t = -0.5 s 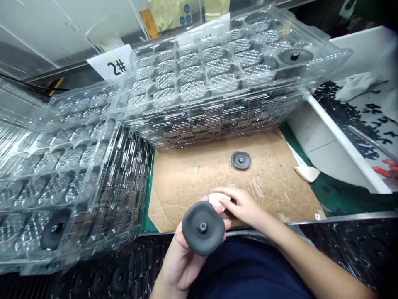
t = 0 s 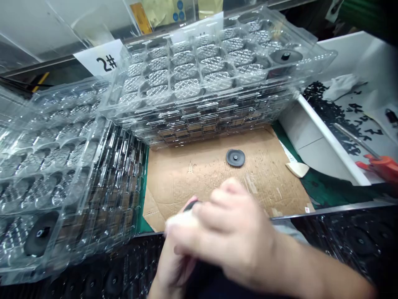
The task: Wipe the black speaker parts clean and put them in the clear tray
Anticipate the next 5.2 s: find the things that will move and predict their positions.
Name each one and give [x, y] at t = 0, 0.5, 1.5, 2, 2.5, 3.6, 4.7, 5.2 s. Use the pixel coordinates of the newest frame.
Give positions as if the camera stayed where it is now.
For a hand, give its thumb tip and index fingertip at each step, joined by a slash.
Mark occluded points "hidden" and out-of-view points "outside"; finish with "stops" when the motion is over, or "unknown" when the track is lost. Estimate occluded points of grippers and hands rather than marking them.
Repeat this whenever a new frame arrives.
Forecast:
black oval speaker part: [195, 222] [193, 218] [193, 223] [197, 232] [212, 214] [253, 68] [250, 66] [250, 66]
white wedge sponge: [180, 220] [187, 194] [189, 242] hidden hidden hidden [201, 199] [201, 199]
right hand: [195, 236]/[173, 236] [205, 199]/[186, 202] [209, 250]/[185, 238] [204, 199]/[196, 194] [235, 207]/[227, 191] [199, 177]/[203, 188] [203, 180]/[215, 185] [310, 34]/[291, 44]

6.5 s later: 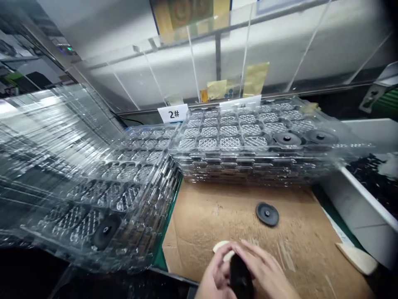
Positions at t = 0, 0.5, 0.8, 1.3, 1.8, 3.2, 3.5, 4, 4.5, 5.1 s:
white wedge sponge: [222, 248] [223, 246] [231, 247] [233, 249] [221, 247] outside [261, 255] [249, 242] [237, 240] [231, 251]
black oval speaker part: [241, 277] [192, 247] [191, 248] [202, 252] [227, 242] hidden [259, 298] [229, 260] [222, 248] [228, 269]
left hand: [236, 285]/[234, 244] [180, 250]/[190, 233] [179, 251]/[189, 233] [194, 260]/[199, 232] [228, 264]/[221, 233] unknown
right hand: [244, 293]/[236, 247] [223, 254]/[217, 236] [235, 249]/[227, 236] [235, 254]/[226, 242] [245, 277]/[226, 250] outside [267, 251]/[252, 237] [253, 250]/[243, 235] [246, 255]/[235, 230] [245, 277]/[229, 252]

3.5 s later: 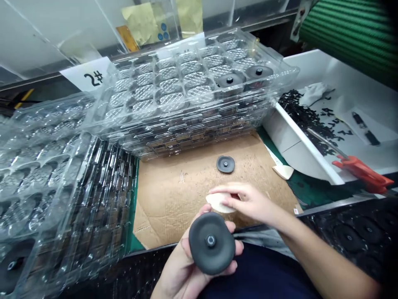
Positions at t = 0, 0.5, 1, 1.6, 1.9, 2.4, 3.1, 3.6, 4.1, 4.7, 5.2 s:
white wedge sponge: [220, 202] [213, 194] [189, 203] [175, 221] [210, 227] [202, 249] [214, 215] [176, 236] [190, 230] [225, 204] [189, 248]
black oval speaker part: [211, 243] [186, 222] [180, 215] [182, 235] [188, 228] [190, 224] [181, 222] [187, 230] [193, 239] [198, 236] [197, 233]
left hand: [190, 240]/[210, 208] [162, 226]/[179, 202] [168, 225]/[172, 198] [182, 242]/[178, 205] [174, 248]/[177, 206] [181, 233]/[176, 199] [159, 231]/[167, 202] unknown
right hand: [222, 198]/[210, 192] [215, 199]/[207, 191] [196, 214]/[182, 197] [185, 243]/[167, 226] [220, 243]/[200, 235] [225, 244]/[205, 233] [221, 208]/[213, 205] [181, 250]/[161, 237] [210, 237]/[187, 242] [231, 208]/[222, 201] [213, 250]/[187, 248]

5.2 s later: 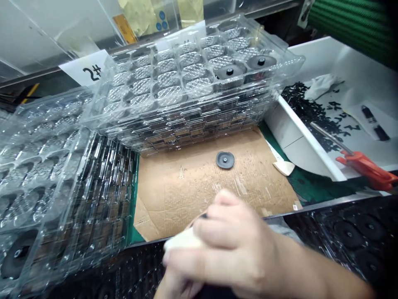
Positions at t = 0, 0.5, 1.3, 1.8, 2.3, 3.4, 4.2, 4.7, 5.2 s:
white wedge sponge: [183, 242] [200, 196] [184, 248] [186, 213] [186, 197] [180, 221] [181, 249] [182, 211] [169, 208]
black oval speaker part: [193, 227] [193, 224] [182, 222] [186, 227] [191, 233] [185, 223] [178, 222] [190, 229] [182, 233]
right hand: [206, 244]/[181, 241] [215, 198]/[195, 197] [191, 245]/[170, 234] [205, 236]/[183, 230] [207, 206]/[185, 205] [208, 219]/[181, 216] [186, 245]/[165, 236] [207, 230]/[185, 223] [188, 216]/[168, 210]

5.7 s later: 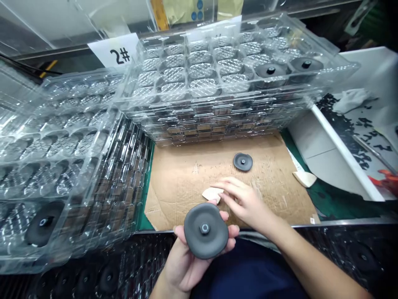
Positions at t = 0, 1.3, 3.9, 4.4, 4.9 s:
black oval speaker part: [205, 230] [227, 252] hidden hidden hidden
left hand: [181, 223]/[213, 207] [236, 282]/[204, 198] unknown
right hand: [221, 194]/[210, 188] [241, 266]/[235, 254] outside [351, 115]/[352, 108] [381, 111]/outside

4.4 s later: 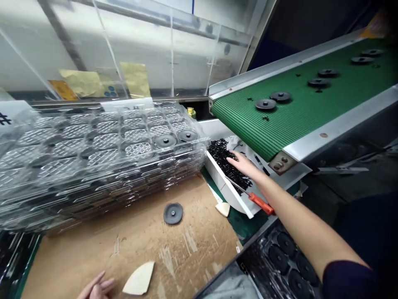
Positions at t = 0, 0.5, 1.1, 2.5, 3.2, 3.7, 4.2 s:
white wedge sponge: [140, 280] [140, 280] hidden outside outside outside outside
black oval speaker part: hidden [230, 159] outside outside outside outside hidden
right hand: [227, 158]/[227, 153] [223, 166]/[224, 147] outside outside outside outside outside

